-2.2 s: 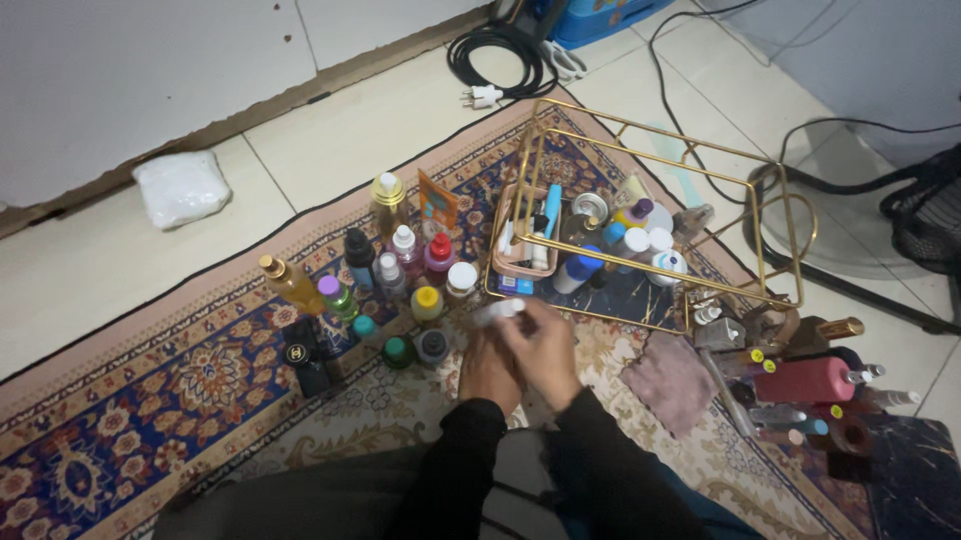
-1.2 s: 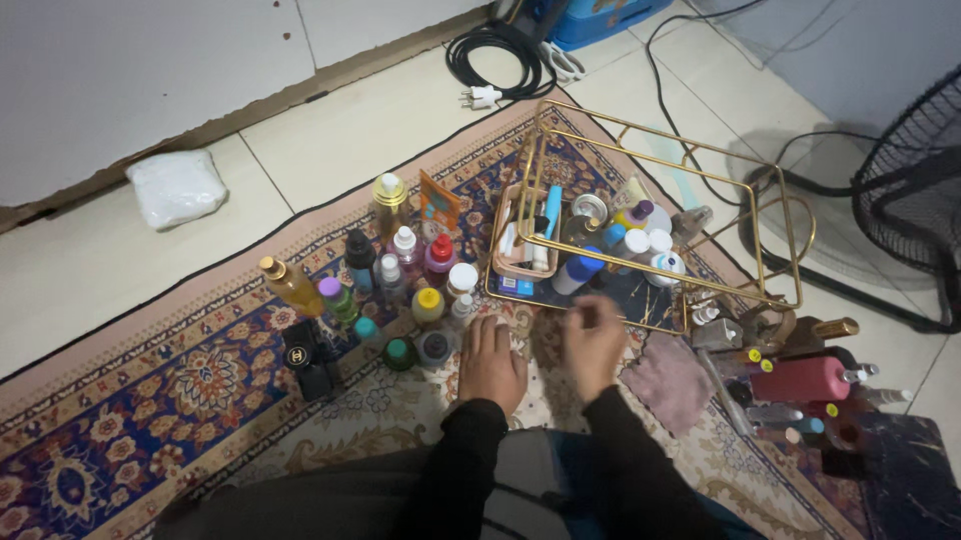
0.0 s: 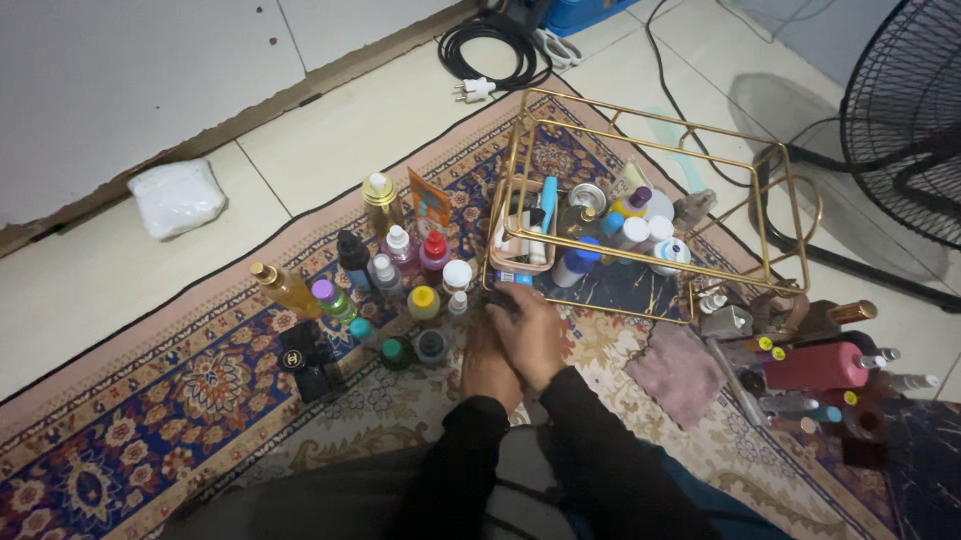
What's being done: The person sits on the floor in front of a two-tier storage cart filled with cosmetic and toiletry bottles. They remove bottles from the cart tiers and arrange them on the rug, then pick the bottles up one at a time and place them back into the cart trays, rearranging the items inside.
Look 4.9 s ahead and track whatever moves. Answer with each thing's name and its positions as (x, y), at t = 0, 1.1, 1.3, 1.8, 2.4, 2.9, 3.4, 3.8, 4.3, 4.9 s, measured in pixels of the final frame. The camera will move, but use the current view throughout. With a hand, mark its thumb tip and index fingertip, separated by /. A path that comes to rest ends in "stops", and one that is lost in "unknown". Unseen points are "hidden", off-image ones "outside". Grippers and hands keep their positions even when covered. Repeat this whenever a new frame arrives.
small dark vial with black cap: (608, 279) (608, 279) (607, 279) (533, 306) (480, 312) (469, 314) stops
white bottle with blue cap: (577, 261) (577, 261) (577, 261) (577, 261) (577, 261) (578, 259) (582, 274) (496, 342) (477, 335) (477, 335)
left hand: (518, 353)/(494, 307) (518, 351)/(510, 324) (518, 351)/(511, 325) (522, 353)/(520, 325) (526, 350)/(511, 316) (518, 350)/(512, 328) (518, 354)/(514, 335) (541, 403)/(535, 384) (538, 401)/(533, 385) (514, 352)/(517, 343)
right hand: (491, 306)/(501, 285) (591, 277)/(611, 262) (597, 277)/(613, 266) (540, 313)/(554, 297) (475, 325)/(485, 302) (565, 269)/(593, 255) (575, 283)/(596, 266) (491, 363)/(499, 326) (531, 310)/(529, 296) (547, 261)/(538, 269)

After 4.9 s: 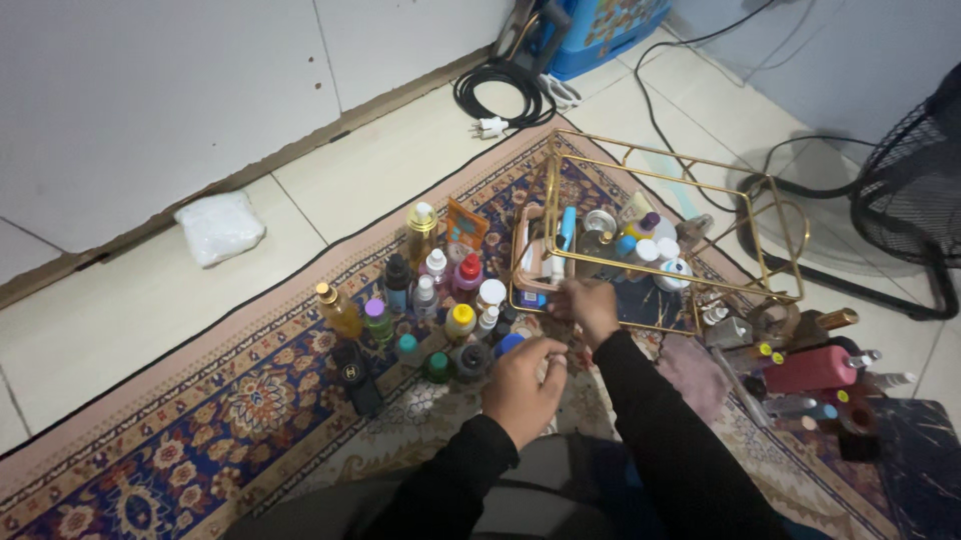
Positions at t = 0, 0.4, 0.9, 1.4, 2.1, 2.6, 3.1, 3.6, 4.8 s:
pink basket of toiletries: (542, 249) (563, 297) (717, 404) (856, 506) (845, 493) (857, 489) stops
flat blue box: (532, 299) (532, 299) (532, 299) (532, 299) (532, 299) (532, 299) (542, 251) (543, 260) (575, 346)
left hand: (561, 359)/(562, 351) (564, 362)/(565, 355) (683, 416)/(680, 404) (738, 433)/(733, 424) (668, 401)/(664, 393) (547, 371)/(548, 360) (530, 342)/(533, 335) (533, 342)/(537, 335) (545, 342)/(549, 335)
right hand: (567, 281)/(558, 288) (600, 324)/(591, 334) (757, 423)/(745, 427) (894, 489)/(867, 482) (891, 461)/(882, 480) (597, 325)/(599, 315) (529, 299)/(549, 297) (551, 302)/(571, 291) (611, 363)/(605, 347)

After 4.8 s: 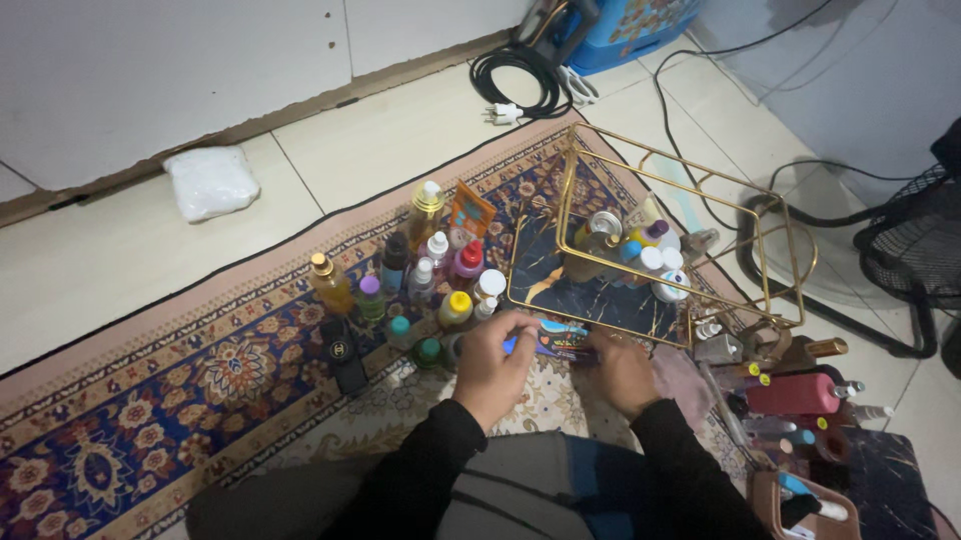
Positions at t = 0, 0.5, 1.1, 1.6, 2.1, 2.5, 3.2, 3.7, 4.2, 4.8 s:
round glass perfume bottle with gold cap: (592, 255) (590, 251) (581, 292) (555, 363) (541, 370) stops
pair of white-capped bottles: (656, 262) (656, 262) (656, 262) (656, 262) (656, 262) (653, 264) (643, 278) (642, 277) (635, 311) (507, 393)
left hand: (532, 330)/(536, 324) (530, 329)/(536, 323) (520, 323)/(525, 317) (524, 325)/(529, 319) (527, 333)/(531, 327) (530, 334)/(534, 331) (493, 302)/(500, 299) (465, 283)/(473, 277) (459, 281)/(467, 275) (440, 277)/(452, 272)
right hand: (592, 361)/(588, 344) (577, 263)/(611, 227) (570, 302)/(603, 280) (538, 387)/(554, 335) (595, 352)/(590, 308) (633, 282)/(655, 252) (646, 284)/(663, 266) (642, 279)/(658, 271) (628, 316)/(650, 299) (502, 409)/(499, 369)

